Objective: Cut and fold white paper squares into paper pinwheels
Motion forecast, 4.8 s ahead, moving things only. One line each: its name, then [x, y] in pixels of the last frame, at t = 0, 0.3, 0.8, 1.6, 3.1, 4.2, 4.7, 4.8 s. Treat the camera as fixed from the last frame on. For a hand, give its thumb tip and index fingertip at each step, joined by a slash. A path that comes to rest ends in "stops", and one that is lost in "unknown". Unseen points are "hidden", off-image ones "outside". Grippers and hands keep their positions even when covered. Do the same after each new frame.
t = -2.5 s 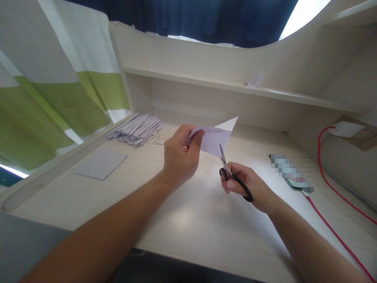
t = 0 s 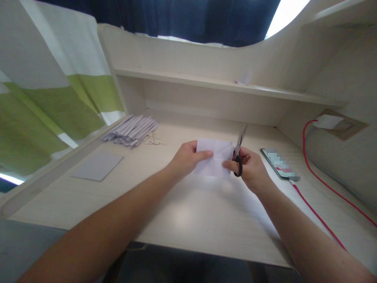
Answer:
creased white paper square: [215, 158] [216, 160] [213, 168] [190, 132] [210, 45] [219, 39] [221, 41] [221, 41]
black-handled scissors: [239, 153] [243, 148] [234, 156] [217, 167] [246, 129] [248, 127] stops
left hand: [217, 154]/[214, 152] [215, 160]/[209, 156] [214, 170]/[215, 166] [188, 127]/[188, 129] [206, 15]/[206, 19] [219, 8]/[214, 14] [221, 14]/[215, 14] [220, 13]/[214, 14]
right hand: [222, 163]/[228, 158] [225, 158]/[233, 155] [221, 167]/[229, 162] [208, 174]/[213, 178] [236, 152]/[239, 147] [240, 151]/[238, 144] stops

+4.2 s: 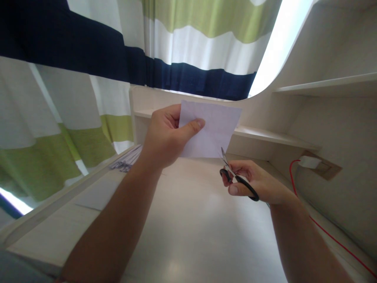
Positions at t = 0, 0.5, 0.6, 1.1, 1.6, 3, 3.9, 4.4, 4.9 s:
black-handled scissors: [232, 173] [232, 172] [232, 172] [232, 172] [231, 173] [226, 170] stops
left hand: [207, 122]/[206, 118] [209, 123]/[206, 118] [208, 123]/[206, 118] [208, 122]/[206, 118] [209, 122]/[206, 118] [203, 122]/[200, 120] [208, 125]/[204, 123] [211, 128]/[208, 127] [211, 128]/[207, 126]
right hand: [226, 192]/[227, 185] [225, 191]/[227, 184] [225, 191]/[227, 184] [225, 191]/[227, 184] [224, 191]/[227, 184] [218, 187]/[235, 184] [217, 186]/[234, 183] [218, 184]/[234, 182] [217, 183]/[235, 183]

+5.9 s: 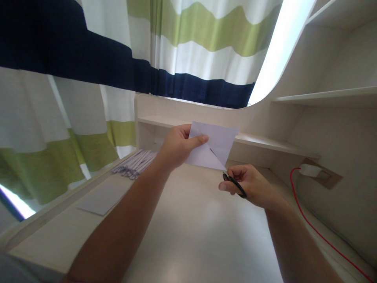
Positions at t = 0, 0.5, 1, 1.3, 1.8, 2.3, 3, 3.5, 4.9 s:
creased white paper square: [210, 145] [209, 144] [217, 172] [223, 160] [223, 151] [221, 150] [222, 149] [196, 123] [206, 131]
black-handled scissors: [227, 175] [226, 178] [246, 158] [258, 153] [258, 154] [252, 156] [249, 158] [232, 176] [226, 176]
left hand: [213, 138]/[210, 135] [210, 136]/[207, 133] [217, 166]/[219, 169] [220, 161]/[218, 157] [224, 144]/[222, 145] [223, 141]/[219, 146] [220, 144]/[217, 145] [197, 120]/[194, 116] [208, 127]/[205, 125]
right hand: [217, 190]/[235, 190] [220, 192]/[232, 191] [227, 168]/[231, 162] [236, 158]/[243, 160] [234, 157]/[240, 160] [229, 159]/[235, 161] [226, 160]/[232, 163] [225, 192]/[221, 189] [217, 195]/[228, 193]

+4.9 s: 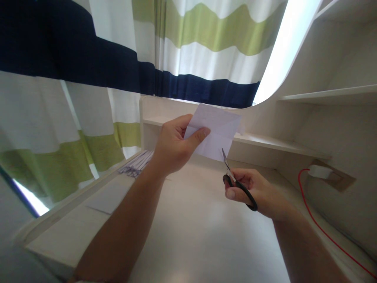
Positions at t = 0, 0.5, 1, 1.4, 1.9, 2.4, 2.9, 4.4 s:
creased white paper square: [212, 132] [210, 132] [210, 132] [209, 133] [214, 138] [220, 142] stops
left hand: [214, 129]/[211, 127] [204, 119]/[203, 134] [204, 119]/[199, 135] [203, 120]/[199, 135] [213, 129]/[211, 135] [218, 134]/[216, 140] stops
right hand: [224, 197]/[234, 194] [222, 195]/[237, 194] [220, 192]/[237, 194] [220, 190]/[238, 193] [220, 193]/[236, 194] [221, 191]/[235, 193] [221, 189]/[234, 192] [220, 187]/[234, 191]

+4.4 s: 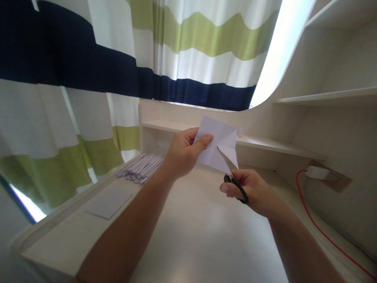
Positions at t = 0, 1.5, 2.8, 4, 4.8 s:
creased white paper square: [216, 143] [235, 158] [207, 128] [219, 134] [217, 133]
black-handled scissors: [232, 177] [276, 154] [231, 173] stops
left hand: [215, 135]/[214, 141] [234, 163]/[229, 164] [204, 138]/[200, 138] [215, 143]/[209, 146] [214, 142]/[208, 145]
right hand: [217, 190]/[231, 193] [247, 156]/[253, 160] [222, 184]/[222, 186] [218, 184]/[226, 189] [219, 181]/[230, 191]

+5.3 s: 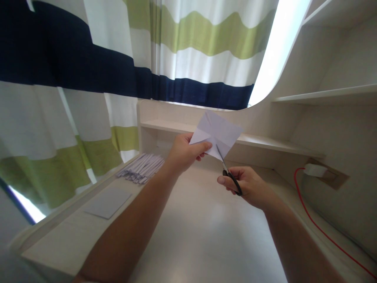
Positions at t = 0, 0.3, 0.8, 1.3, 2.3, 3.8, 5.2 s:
creased white paper square: [215, 136] [217, 137] [218, 137] [219, 138] [221, 139] [211, 136] [225, 155]
black-handled scissors: [228, 171] [228, 171] [229, 170] [229, 169] [230, 169] [234, 172] [255, 153]
left hand: [213, 144]/[207, 148] [215, 146]/[209, 150] [216, 147]/[210, 150] [217, 147]/[211, 151] [219, 148]/[213, 151] [210, 144]/[206, 146] [223, 155]/[220, 156]
right hand: [216, 179]/[228, 188] [216, 180]/[227, 189] [216, 179]/[228, 187] [216, 178]/[228, 187] [217, 176]/[229, 187] [226, 183]/[236, 188] [236, 157]/[238, 161]

